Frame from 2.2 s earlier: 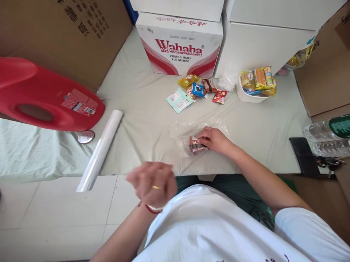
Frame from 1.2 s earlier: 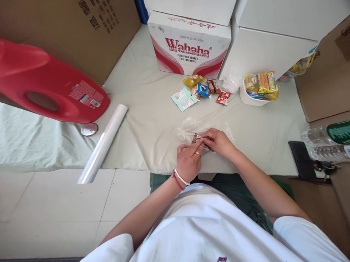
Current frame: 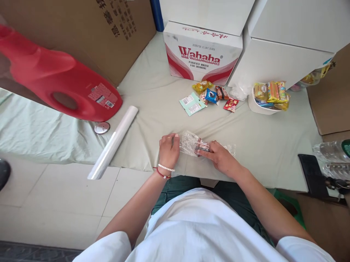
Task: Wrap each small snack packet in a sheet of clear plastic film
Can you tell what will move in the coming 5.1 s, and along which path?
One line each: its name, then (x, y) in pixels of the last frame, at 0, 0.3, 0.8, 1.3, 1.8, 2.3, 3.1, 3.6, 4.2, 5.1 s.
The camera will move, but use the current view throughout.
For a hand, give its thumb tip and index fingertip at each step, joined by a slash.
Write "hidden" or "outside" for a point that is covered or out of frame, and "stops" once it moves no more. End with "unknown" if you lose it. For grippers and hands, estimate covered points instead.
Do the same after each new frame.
small brown snack packet: (203, 147) (202, 147) (209, 146) (203, 144) (198, 141) (204, 141) (276, 106) (276, 99) (276, 92) (267, 107)
clear plastic film sheet: (200, 146) (204, 147) (213, 147) (212, 146) (199, 141) (205, 140) (276, 106) (276, 99) (276, 92) (266, 107)
white tub of yellow snacks: (268, 98) (268, 98) (268, 98) (268, 98) (268, 98) (268, 98) (268, 98) (268, 98) (273, 100) (323, 107)
left hand: (176, 136)/(178, 137) (191, 143)/(184, 145) (214, 155)/(215, 148) (207, 160)/(215, 148) (192, 161)/(201, 153) (185, 149)/(187, 149) (193, 151)/(191, 144) (182, 151)/(182, 148) stops
right hand: (208, 153)/(196, 152) (208, 154)/(195, 154) (212, 166)/(203, 166) (224, 146)/(222, 147) (200, 143)/(198, 143) (206, 145)/(201, 141) (281, 105)/(277, 99) unknown

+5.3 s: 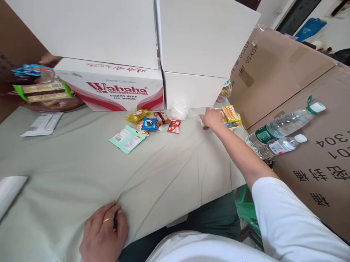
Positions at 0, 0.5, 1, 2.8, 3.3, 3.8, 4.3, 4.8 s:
small brown snack packet: (203, 123) (207, 130) (227, 112) (228, 89) stops
clear plastic film sheet: (203, 122) (207, 130) (227, 112) (228, 91) hidden hidden hidden hidden
white tub of yellow snacks: (229, 118) (229, 118) (229, 118) (224, 97) (221, 98) stops
white sachet: (43, 124) (43, 124) (43, 124) (43, 124) (43, 124) (40, 121) (120, 135) (130, 137)
right hand: (201, 117)/(207, 112) (209, 132)/(206, 126) (234, 115)/(229, 112) (220, 104)/(220, 104) unknown

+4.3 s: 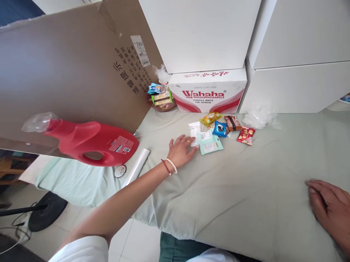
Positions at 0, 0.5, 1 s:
translucent pink bowl: (164, 101) (163, 104) (175, 142)
heap of assorted snack packets: (161, 95) (161, 99) (178, 140)
left hand: (190, 141)/(189, 137) (164, 113)/(162, 110) (173, 161)/(171, 161)

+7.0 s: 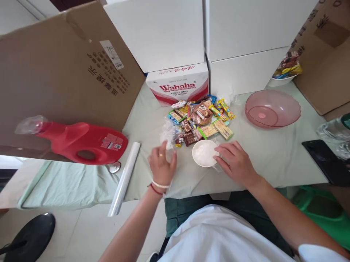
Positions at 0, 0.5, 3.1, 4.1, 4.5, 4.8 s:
white paper cup: (206, 154) (206, 154) (207, 165) (327, 70) (312, 28) hidden
crumpled wad of plastic film: (168, 134) (172, 136) (232, 94) (239, 94) stops
left hand: (176, 152)/(168, 140) (171, 145)/(167, 137) (196, 174)/(201, 176) (190, 176)/(191, 163) unknown
right hand: (215, 158)/(213, 152) (204, 156)/(204, 156) (230, 101)/(239, 84) (328, 82)/(321, 83) (304, 32)/(308, 27) (311, 55)/(303, 58)

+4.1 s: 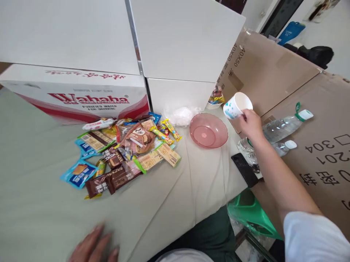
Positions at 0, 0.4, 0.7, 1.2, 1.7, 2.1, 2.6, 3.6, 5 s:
white paper cup: (237, 106) (227, 75) hidden hidden hidden hidden hidden hidden hidden
clear plastic film sheet: hidden hidden hidden hidden hidden (181, 158) (189, 202) (161, 212) (157, 203)
right hand: (239, 117)/(236, 116) (223, 76)/(225, 74) (228, 94)/(225, 94) (211, 134)/(209, 135) (165, 108)/(166, 105) (178, 151)/(180, 146) (196, 195)/(194, 188) (179, 208)/(174, 206) (166, 231)/(161, 234)

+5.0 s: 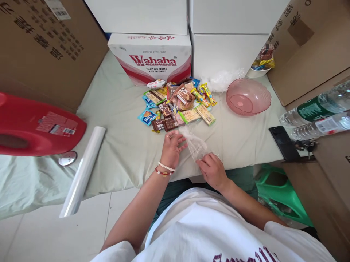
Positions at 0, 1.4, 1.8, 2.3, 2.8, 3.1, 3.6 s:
clear plastic film sheet: (194, 144) (193, 153) (190, 152) (192, 152) stops
green-edged wafer packet: (206, 114) (206, 114) (206, 114) (206, 114) (206, 114) (203, 111) (192, 105)
left hand: (181, 132)/(177, 133) (182, 157)/(182, 146) (181, 158)/(175, 143) (177, 160)/(173, 145) (170, 162)/(169, 148) stops
right hand: (200, 162)/(196, 163) (208, 138)/(206, 140) (200, 146)/(201, 135) (204, 144)/(201, 138) (216, 124)/(214, 125) (201, 118)/(206, 112) (196, 121)/(189, 109)

